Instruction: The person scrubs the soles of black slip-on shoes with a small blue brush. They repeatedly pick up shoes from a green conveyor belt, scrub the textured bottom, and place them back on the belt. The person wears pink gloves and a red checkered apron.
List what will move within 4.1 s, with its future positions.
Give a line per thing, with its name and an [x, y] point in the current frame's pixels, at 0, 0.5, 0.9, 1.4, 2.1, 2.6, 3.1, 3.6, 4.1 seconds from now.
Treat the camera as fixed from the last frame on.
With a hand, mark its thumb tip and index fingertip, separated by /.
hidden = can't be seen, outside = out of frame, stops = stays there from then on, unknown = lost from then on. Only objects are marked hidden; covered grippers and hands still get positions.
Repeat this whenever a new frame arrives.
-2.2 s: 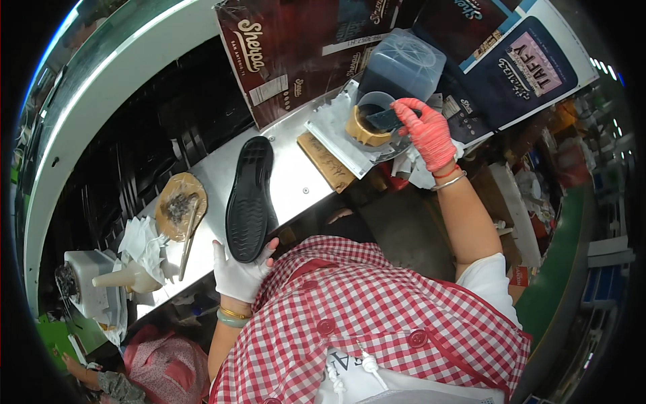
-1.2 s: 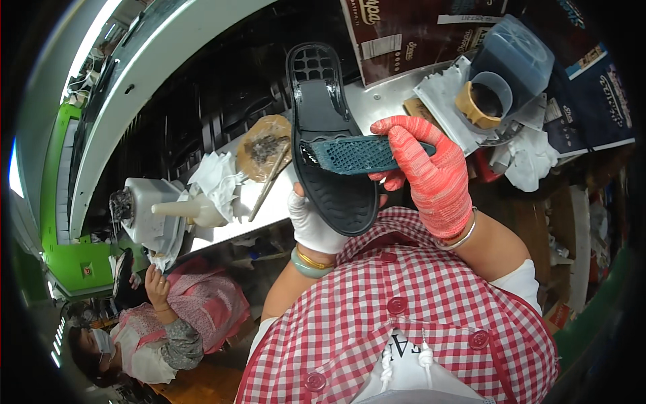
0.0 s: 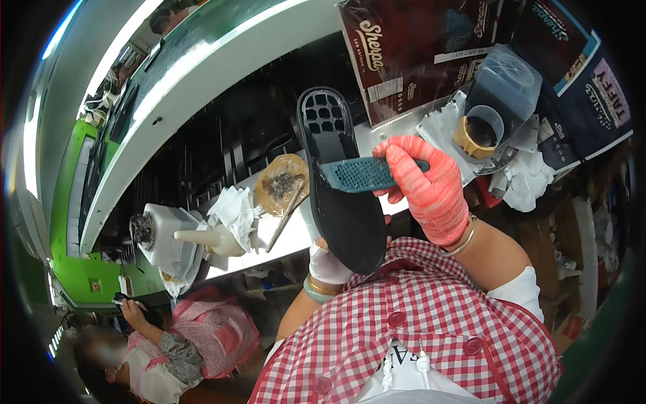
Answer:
small blue brush: [367, 174] [364, 209] [361, 232] [357, 247] [306, 239] [315, 218] [332, 206] [359, 193] [323, 198]
black shoe sole: [339, 180] [336, 179] [335, 183] [343, 193] [333, 223] [317, 212] [325, 209] [326, 205] [334, 212]
left hand: [320, 243]/[361, 197] [309, 225]/[348, 190] [298, 217]/[337, 192] [302, 210]/[341, 187] [295, 202]/[335, 215] [299, 206]/[320, 202] [291, 191]/[310, 193] [293, 187]/[306, 182] [308, 205]/[326, 196]
right hand: [391, 152]/[377, 151] [384, 191]/[372, 191] [379, 216]/[368, 216] [372, 236]/[364, 231] [310, 222]/[308, 224] [319, 201]/[318, 205] [333, 188]/[332, 194] [361, 176]/[361, 182] [350, 202]/[338, 193]

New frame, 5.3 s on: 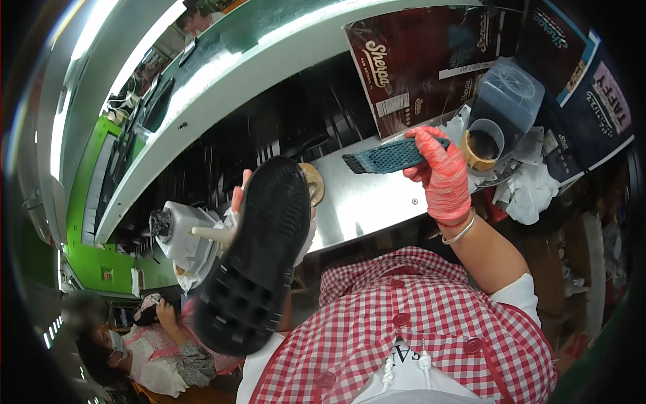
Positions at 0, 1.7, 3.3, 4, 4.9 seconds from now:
small blue brush: [392, 157] [395, 170] [446, 151] [495, 144] [428, 185]
black shoe sole: [257, 258] [147, 101] [147, 101] hidden hidden
black shoe sole: hidden [111, 157] [353, 202] [387, 204] [383, 189]
left hand: [273, 229]/[250, 174] [178, 100]/[160, 94] [345, 247]/[326, 237] [362, 207]/[392, 208] [336, 204]/[381, 190]
right hand: [425, 136]/[412, 136] [404, 192]/[405, 175] [461, 162]/[460, 150] [506, 133]/[502, 131] [451, 162]/[440, 165]

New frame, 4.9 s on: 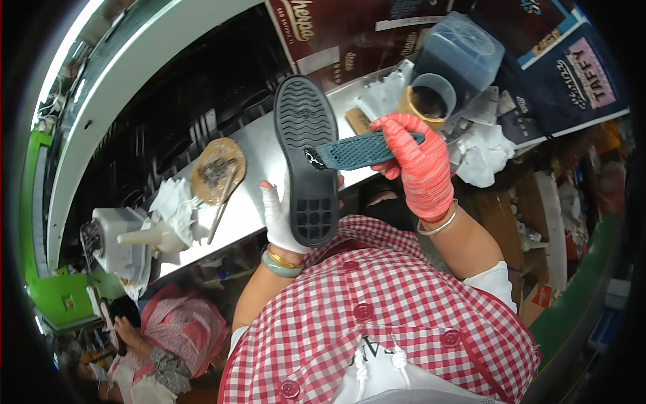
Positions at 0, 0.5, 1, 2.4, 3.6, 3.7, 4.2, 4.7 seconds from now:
small blue brush: [363, 151] [331, 171] [321, 200] [280, 226] [443, 107] [445, 103] [397, 129] [316, 162]
black shoe sole: [309, 160] [297, 159] [289, 154] [312, 224] [293, 174] [294, 178] [296, 149] [291, 153]
left hand: [256, 183]/[309, 160] [246, 185]/[300, 159] [245, 175]/[292, 143] [272, 160]/[331, 188] [253, 199]/[291, 186] [258, 205]/[293, 194] [261, 181]/[300, 163] [261, 199]/[307, 165]
right hand: [392, 122]/[378, 127] [348, 148]/[339, 150] [335, 181]/[328, 179] [271, 209]/[277, 208] [456, 92]/[451, 92] [459, 90]/[454, 90] [434, 106]/[418, 109] [338, 142]/[323, 142]

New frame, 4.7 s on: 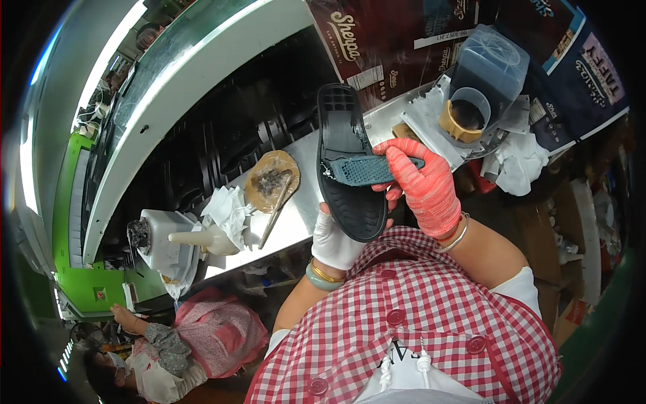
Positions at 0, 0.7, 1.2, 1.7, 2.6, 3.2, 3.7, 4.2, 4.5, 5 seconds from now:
small blue brush: [370, 170] [383, 116] [372, 167] [358, 206] [302, 222] [320, 200] [339, 191] [383, 183] [320, 193] [356, 204]
black shoe sole: [349, 162] [357, 171] [350, 166] [346, 170] [335, 208] [332, 199] [332, 199] [335, 198] [340, 200] [336, 205]
left hand: [319, 203]/[360, 174] [336, 238]/[378, 199] [325, 215]/[363, 185] [306, 198]/[348, 183] [293, 195]/[327, 203] [292, 181]/[318, 198] [290, 181]/[310, 193] [289, 178]/[308, 190] [296, 178]/[320, 194] [295, 194]/[320, 209]
right hand: [390, 152]/[377, 152] [405, 97]/[391, 98] [390, 146]/[378, 150] [371, 189]/[362, 189] [299, 207]/[303, 208] [317, 184]/[320, 187] [336, 175]/[338, 178] [389, 164]/[388, 170] [347, 200]/[335, 188] [377, 214]/[366, 202]

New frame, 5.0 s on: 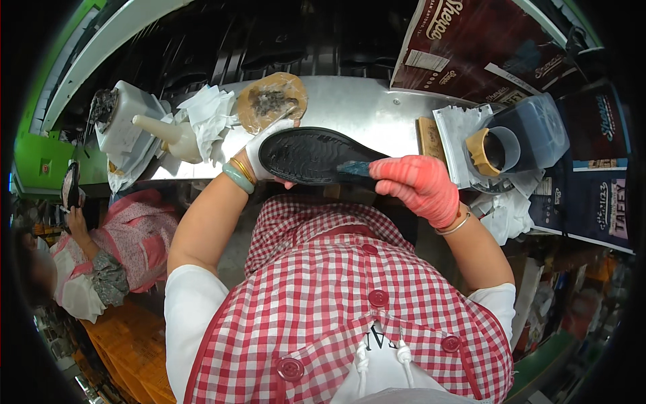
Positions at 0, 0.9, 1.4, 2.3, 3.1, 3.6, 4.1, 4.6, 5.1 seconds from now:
small blue brush: [365, 170] [437, 111] [411, 130] [419, 120] [382, 122] [387, 127] [399, 126] [512, 158] [511, 160]
black shoe sole: [331, 159] [282, 129] [284, 221] hidden hidden hidden hidden hidden hidden
left hand: [296, 126]/[312, 153] [298, 200]/[301, 128] [250, 175]/[241, 111] [307, 58]/outside outside [128, 3]/[117, 3] [174, 47]/[169, 16] [311, 154]/[329, 151] [351, 147]/[380, 158]
right hand: [381, 190]/[377, 173] [471, 137]/[465, 117] [447, 130]/[432, 122] [419, 140]/[422, 124] [384, 148]/[390, 132] [386, 154]/[390, 137] [402, 151]/[411, 135] [528, 162]/[525, 155] [529, 160]/[523, 156]

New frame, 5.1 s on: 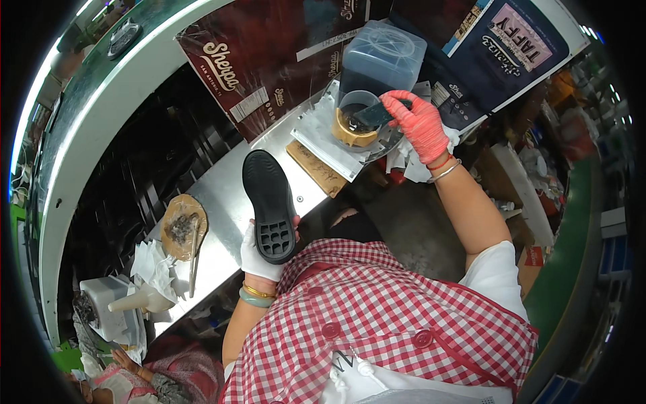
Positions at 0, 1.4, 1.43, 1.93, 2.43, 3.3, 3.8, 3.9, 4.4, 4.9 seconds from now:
small blue brush: [376, 114] [278, 204] [278, 207] [275, 238] [277, 250] [249, 277] [289, 258] [302, 230] [372, 115] [375, 120]
black shoe sole: [270, 206] [260, 197] [259, 197] [255, 194] [277, 198] [311, 240] [300, 244] [290, 232] [240, 220] [252, 209]
left hand: [251, 220]/[278, 209] [216, 231]/[258, 201] [216, 232]/[257, 202] [209, 230]/[248, 195] [218, 226]/[258, 199] [226, 222]/[286, 230] [227, 224]/[286, 232] [223, 230]/[269, 225] [207, 241]/[238, 221] [222, 231]/[255, 211]
right hand: [389, 99]/[384, 98] [287, 180]/[281, 184] [287, 183]/[282, 187] [282, 219]/[278, 219] [282, 231]/[277, 229] [236, 266]/[241, 263] [292, 232]/[293, 233] [308, 201]/[307, 204] [381, 98]/[379, 98] [394, 99]/[384, 106]

